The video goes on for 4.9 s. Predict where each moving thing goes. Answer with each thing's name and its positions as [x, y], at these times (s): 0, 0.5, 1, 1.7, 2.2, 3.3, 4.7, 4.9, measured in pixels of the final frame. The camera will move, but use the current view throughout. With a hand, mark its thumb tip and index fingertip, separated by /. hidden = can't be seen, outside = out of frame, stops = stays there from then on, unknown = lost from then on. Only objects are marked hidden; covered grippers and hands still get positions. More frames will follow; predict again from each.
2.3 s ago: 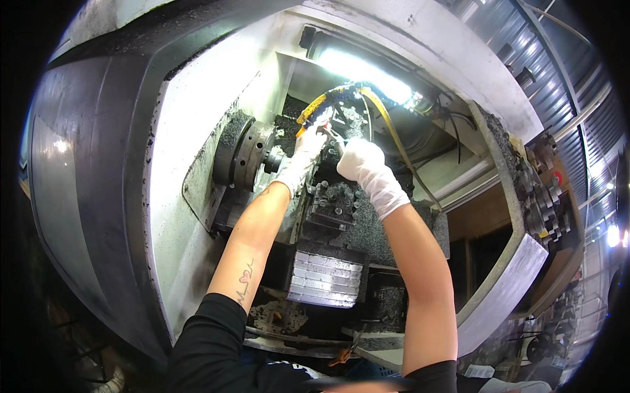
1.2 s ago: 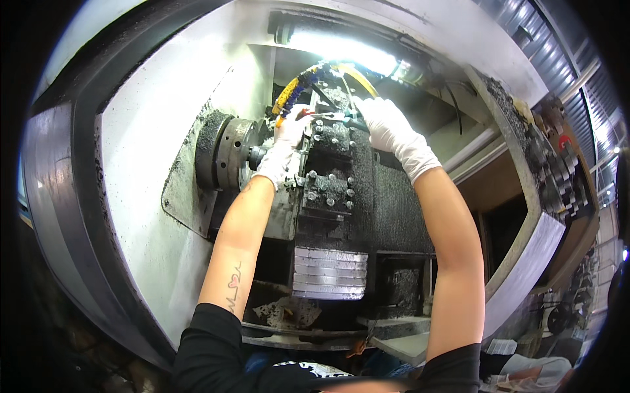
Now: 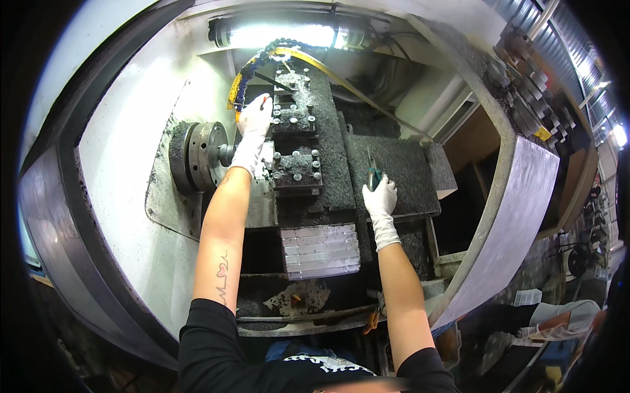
teal-handled pliers: [373, 173] hidden hidden hidden hidden hidden [360, 191] [360, 191]
left hand: [268, 99]/[263, 97] [270, 100]/[274, 101] [275, 101]/[272, 102] [265, 104]/[267, 106] [274, 113]/[271, 109] [273, 111]/[270, 108] [272, 121]/[278, 117] [273, 121]/[279, 115]
right hand: [364, 186]/[384, 174] [315, 128]/[319, 117] [274, 93]/[278, 92] [263, 100]/[263, 97] [270, 102]/[269, 100] [267, 102]/[268, 99] [275, 101]/[279, 95] [269, 94]/[271, 97]

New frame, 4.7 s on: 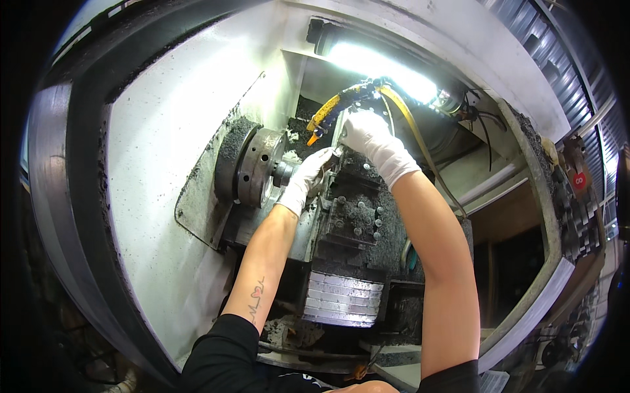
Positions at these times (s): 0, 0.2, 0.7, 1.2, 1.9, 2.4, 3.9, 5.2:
red-handled torx key: [342, 138] [339, 130] [339, 129] [341, 130] [337, 131] [337, 129] [315, 157] outside
left hand: [331, 151]/[338, 148] [332, 151]/[339, 147] [333, 149]/[339, 145] [332, 148]/[339, 146] [332, 150]/[338, 144] [331, 150]/[337, 145] [307, 169]/[309, 162] outside
right hand: [346, 133]/[351, 129] [343, 125]/[343, 128] [344, 133]/[344, 132] [347, 128]/[345, 129] [341, 130]/[342, 132] [341, 132]/[342, 132] [321, 156]/[323, 157] outside

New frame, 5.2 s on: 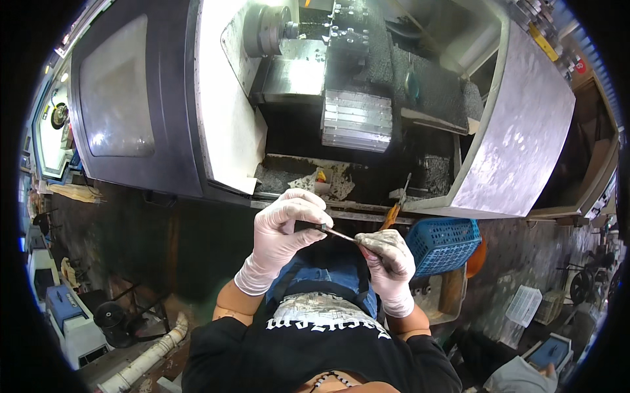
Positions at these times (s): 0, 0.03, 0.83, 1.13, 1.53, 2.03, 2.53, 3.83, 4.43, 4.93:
red-handled torx key: [358, 244] [356, 245] [361, 247] [368, 233] [354, 214] [368, 207] [354, 197] [363, 197] stops
small cutting insert: [322, 228] [320, 229] [325, 234] [331, 218] [330, 195] [328, 188] [330, 200] [346, 199] [344, 194] [345, 193]
left hand: [328, 238]/[321, 220] [326, 239]/[319, 222] [328, 245]/[323, 228] [332, 225]/[335, 213] [327, 201]/[328, 191] [313, 186]/[321, 183] [326, 205]/[326, 195] [337, 203]/[343, 192] [335, 196]/[341, 188] [337, 197]/[341, 189]
right hand: [359, 253]/[364, 241] [358, 254]/[363, 242] [365, 253]/[369, 241] [373, 237]/[375, 225] [360, 222]/[357, 211] [378, 203]/[372, 197] [340, 201]/[339, 199] [352, 200]/[343, 196] [350, 194]/[341, 190] [350, 191]/[342, 193]

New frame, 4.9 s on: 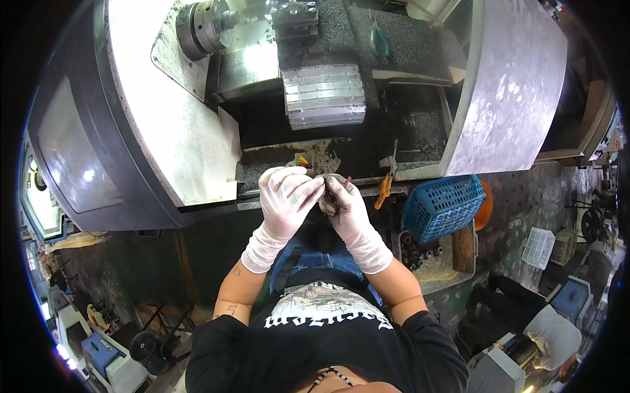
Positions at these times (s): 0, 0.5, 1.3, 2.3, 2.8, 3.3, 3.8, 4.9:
translucent plastic container: [303, 161] [303, 161] [303, 161] [309, 168] [305, 174] [284, 198] [284, 220] [296, 222]
bunch of yellow and red flag keys: [302, 160] [302, 160] [302, 160] [308, 168] [304, 180] [288, 195] [287, 222] [295, 208]
left hand: [316, 190]/[318, 182] [296, 191]/[294, 185] [296, 203]/[294, 200] [311, 183]/[304, 158] [303, 194]/[294, 158] [294, 215]/[274, 180] [255, 157]/[293, 160] [298, 182]/[306, 190]
right hand: [330, 179]/[322, 182] [328, 184]/[327, 183] [304, 201]/[303, 200] [342, 191]/[341, 188] [334, 198]/[327, 191] [320, 222]/[310, 212] [325, 219]/[323, 220] [322, 210]/[317, 215]

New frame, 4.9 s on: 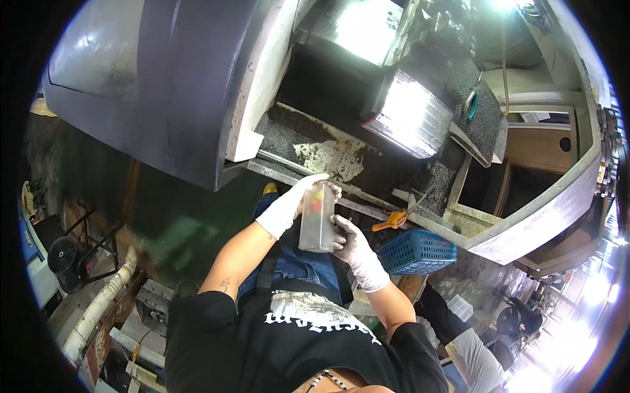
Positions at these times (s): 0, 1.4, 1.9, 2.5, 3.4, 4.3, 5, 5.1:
red-handled torx key: hidden [351, 247] [356, 256] [362, 262] [371, 272] hidden hidden hidden
translucent plastic container: [318, 218] [324, 234] [328, 238] [350, 235] [347, 246] [340, 243] stops
bunch of yellow and red flag keys: [317, 199] [325, 203] [326, 216] [338, 232] [336, 234] hidden [334, 209] [334, 208]
left hand: [325, 172]/[331, 185] [333, 163]/[345, 185] [341, 186]/[357, 193] [340, 212]/[367, 193] [339, 250]/[345, 239] [338, 193]/[345, 209] [338, 189]/[349, 197] [337, 188]/[349, 196]
right hand: [340, 214]/[333, 217] [333, 257]/[328, 248] [337, 266]/[334, 256] [346, 267]/[346, 256] [343, 273]/[348, 266] [352, 238]/[343, 241] [353, 244]/[344, 248] [353, 245]/[344, 248]

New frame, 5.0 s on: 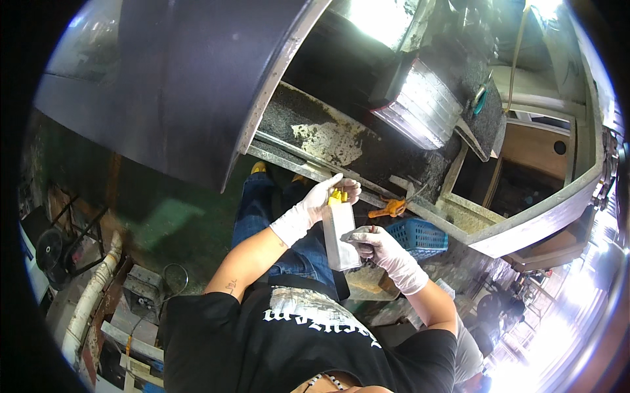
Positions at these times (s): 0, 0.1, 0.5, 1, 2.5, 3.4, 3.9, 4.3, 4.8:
translucent plastic container: [341, 236] [341, 237] [336, 234] [327, 238] [326, 242] [332, 233] [330, 232] [330, 236] [331, 243]
bunch of yellow and red flag keys: [337, 197] [337, 197] [328, 193] [321, 197] [313, 184] [327, 176] [327, 174] [326, 174] [321, 173]
left hand: [338, 174]/[350, 184] [338, 174]/[350, 183] [326, 165]/[336, 173] [326, 166]/[345, 180] [324, 157]/[317, 177] [312, 135]/[345, 168] [323, 139]/[342, 159] [326, 138]/[337, 152] [321, 132]/[327, 146]
right hand: [355, 234]/[344, 237] [355, 235]/[345, 238] [346, 239]/[341, 240] [333, 260]/[332, 253] [335, 263]/[332, 258] [340, 258]/[335, 250] [338, 261]/[335, 253] [339, 264]/[337, 256] [340, 273]/[339, 263]

